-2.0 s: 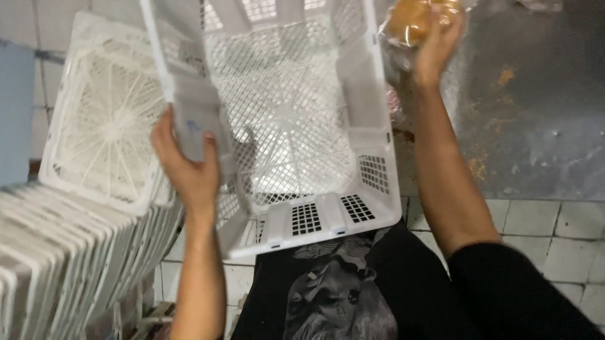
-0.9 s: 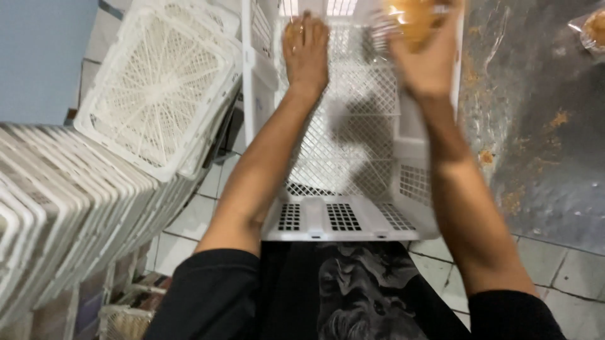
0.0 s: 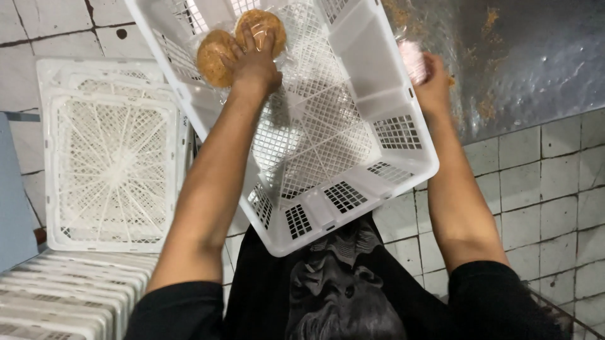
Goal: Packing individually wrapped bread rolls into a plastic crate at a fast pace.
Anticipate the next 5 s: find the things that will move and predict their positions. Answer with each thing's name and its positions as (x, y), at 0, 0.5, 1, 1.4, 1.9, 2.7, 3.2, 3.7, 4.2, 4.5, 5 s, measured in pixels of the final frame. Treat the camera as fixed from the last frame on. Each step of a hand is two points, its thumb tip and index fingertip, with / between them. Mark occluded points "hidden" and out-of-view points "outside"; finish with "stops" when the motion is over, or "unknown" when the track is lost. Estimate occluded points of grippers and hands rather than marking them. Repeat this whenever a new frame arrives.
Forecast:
wrapped bread roll: (261, 33) (267, 35) (266, 38) (262, 34) (264, 7) (289, 14) stops
wrapped bread roll: (413, 61) (377, 50) outside (308, 18) outside (334, 1) stops
wrapped bread roll: hidden hidden hidden hidden hidden outside outside outside outside (448, 47) (362, 82)
left hand: (266, 77)/(270, 28) (262, 53)/(275, 23) (261, 60)/(271, 32) (268, 62)/(263, 37) (276, 38)/outside (324, 31)/outside (335, 29)/outside (380, 27)/outside (431, 153)/(414, 148) (360, 45)/(363, 31) (345, 98)/(318, 73)
right hand: (400, 75)/(420, 53) (391, 52)/(388, 8) (318, 39)/(289, 5) (297, 42)/(261, 19) (288, 1)/outside outside outside outside (494, 13)/outside (432, 83)/(462, 38) (406, 107)/(426, 58)

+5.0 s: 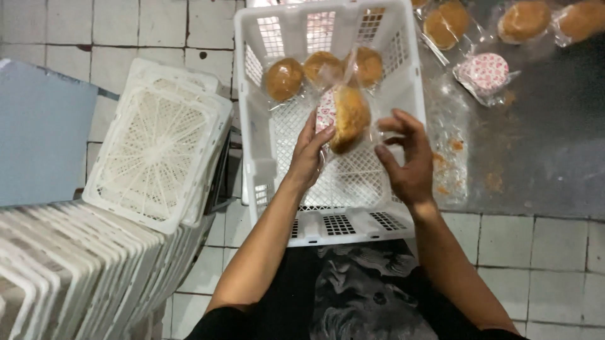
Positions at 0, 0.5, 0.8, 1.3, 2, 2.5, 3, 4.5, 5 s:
wrapped bread roll: (343, 117) (338, 150) (329, 173) (325, 190) (353, 208) (418, 167) (459, 109) (292, 114) (281, 105)
wrapped bread roll: (484, 75) (484, 75) (484, 75) (484, 75) (484, 75) (484, 75) (484, 75) (500, 85) (347, 116)
left hand: (332, 129)/(320, 108) (322, 144)/(323, 117) (309, 128)/(313, 128) (334, 156)/(333, 154) (351, 191)/(345, 186) (407, 137)/(406, 132) (414, 93)/(409, 94) (309, 140)/(315, 93) (345, 113)/(341, 90)
right hand: (375, 145)/(397, 109) (352, 163)/(365, 111) (345, 188)/(345, 137) (344, 158)/(340, 162) (444, 220)/(445, 214) (445, 198)/(468, 109) (490, 131)/(491, 132) (524, 91)/(496, 76) (383, 114)/(361, 116)

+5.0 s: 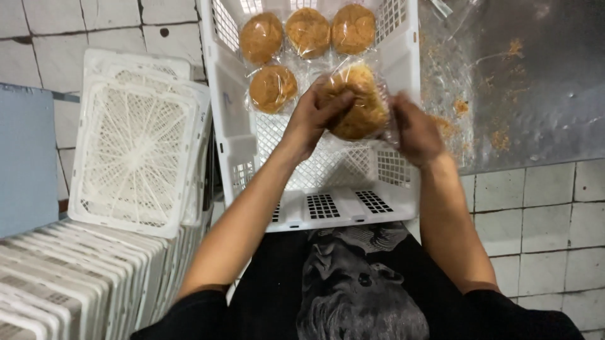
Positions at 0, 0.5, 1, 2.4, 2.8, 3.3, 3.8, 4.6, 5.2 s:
wrapped bread roll: (355, 102) (309, 93) (331, 90) (316, 79) stops
wrapped bread roll: outside outside outside outside (364, 85) (309, 152) (300, 194) (429, 120) (455, 93)
left hand: (355, 100)/(344, 71) (287, 68)/(317, 75) (351, 94)/(342, 51) (409, 103)/(403, 78) (371, 97)/(352, 68) (275, 105)/(283, 92) (323, 167)/(316, 159) (399, 35)/(396, 40) (418, 101)/(410, 99)
right hand: (397, 94)/(369, 97) (382, 139)/(383, 133) (419, 128)/(432, 72) outside (431, 57)/(405, 89) (326, 170)/(320, 110) (322, 171)/(325, 171) (510, 77)/(483, 92) (477, 105)/(477, 81)

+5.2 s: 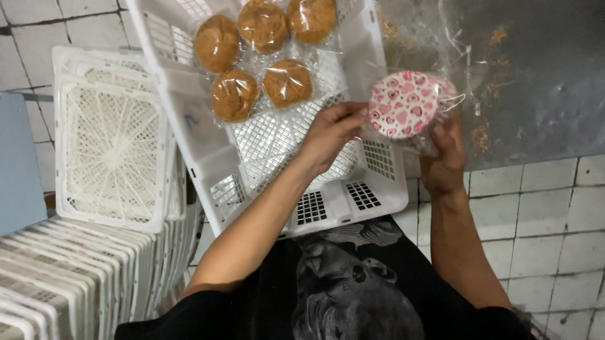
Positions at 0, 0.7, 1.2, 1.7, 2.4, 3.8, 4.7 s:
wrapped bread roll: (406, 105) (318, 69) stops
wrapped bread roll: outside outside outside (452, 69) (252, 140) (235, 136) (235, 136)
wrapped bread roll: hidden hidden hidden outside (453, 28) (288, 126) hidden
left hand: (371, 111)/(368, 106) (277, 104)/(297, 67) (323, 95)/(325, 67) (456, 55)/(418, 59) (250, 154)/(219, 113) (283, 167)/(279, 133) (337, 102)/(328, 74)
right hand: (424, 122)/(428, 93) (304, 82)/(317, 51) (571, 1)/outside (490, 83)/(483, 38) (451, 44)/(472, 2) (306, 54)/(281, 28) outside

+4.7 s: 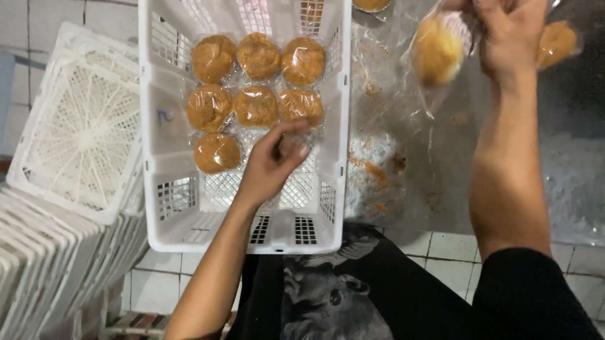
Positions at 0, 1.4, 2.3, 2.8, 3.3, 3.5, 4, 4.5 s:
wrapped bread roll: hidden hidden (268, 161) (268, 161) (268, 161) (268, 161) (266, 148) (257, 148)
wrapped bread roll: (441, 49) (235, 194) (207, 162) (327, 187) (353, 167) (359, 183) (301, 143) (291, 153)
left hand: (309, 150)/(308, 124) (230, 145)/(236, 133) (224, 159)/(214, 156) (292, 114)/(290, 112) (324, 166)/(324, 157) (336, 182)/(341, 175) (270, 163)/(288, 138) (265, 158)/(277, 134)
right hand: outside/(467, 10) (281, 161)/(281, 164) (428, 181)/(491, 135) (400, 147)/(384, 149) (379, 180)/(383, 184) (379, 194)/(372, 167) (291, 155)/(321, 135) (282, 187)/(293, 144)

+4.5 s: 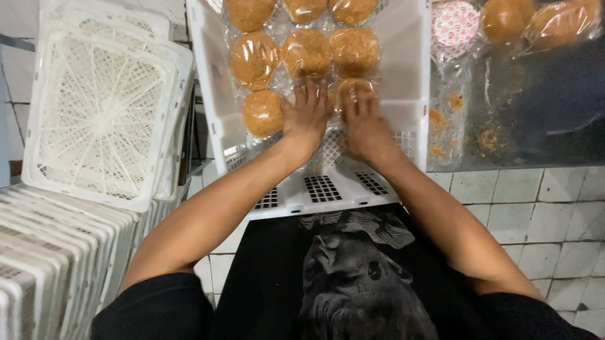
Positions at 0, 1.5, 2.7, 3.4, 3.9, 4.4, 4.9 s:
wrapped bread roll: (455, 25) (320, 143) (267, 153) stops
wrapped bread roll: (508, 17) (503, 31) (322, 148) (321, 153) (320, 157) (320, 157) (315, 141)
wrapped bread roll: hidden hidden outside (545, 35) (423, 98) (358, 142) (346, 146)
left hand: (318, 111)/(327, 82) (311, 139)/(303, 117) (321, 154)/(328, 138) (373, 132)/(378, 119) (398, 114)/(402, 108) (45, 101)/(20, 76) (322, 163)/(330, 145)
right hand: (341, 140)/(349, 91) (504, 34)/(515, 14) outside/(436, 8) (565, 48)/(483, 24) (452, 109)/(409, 77) (365, 161)/(370, 132) (350, 146)/(343, 129)

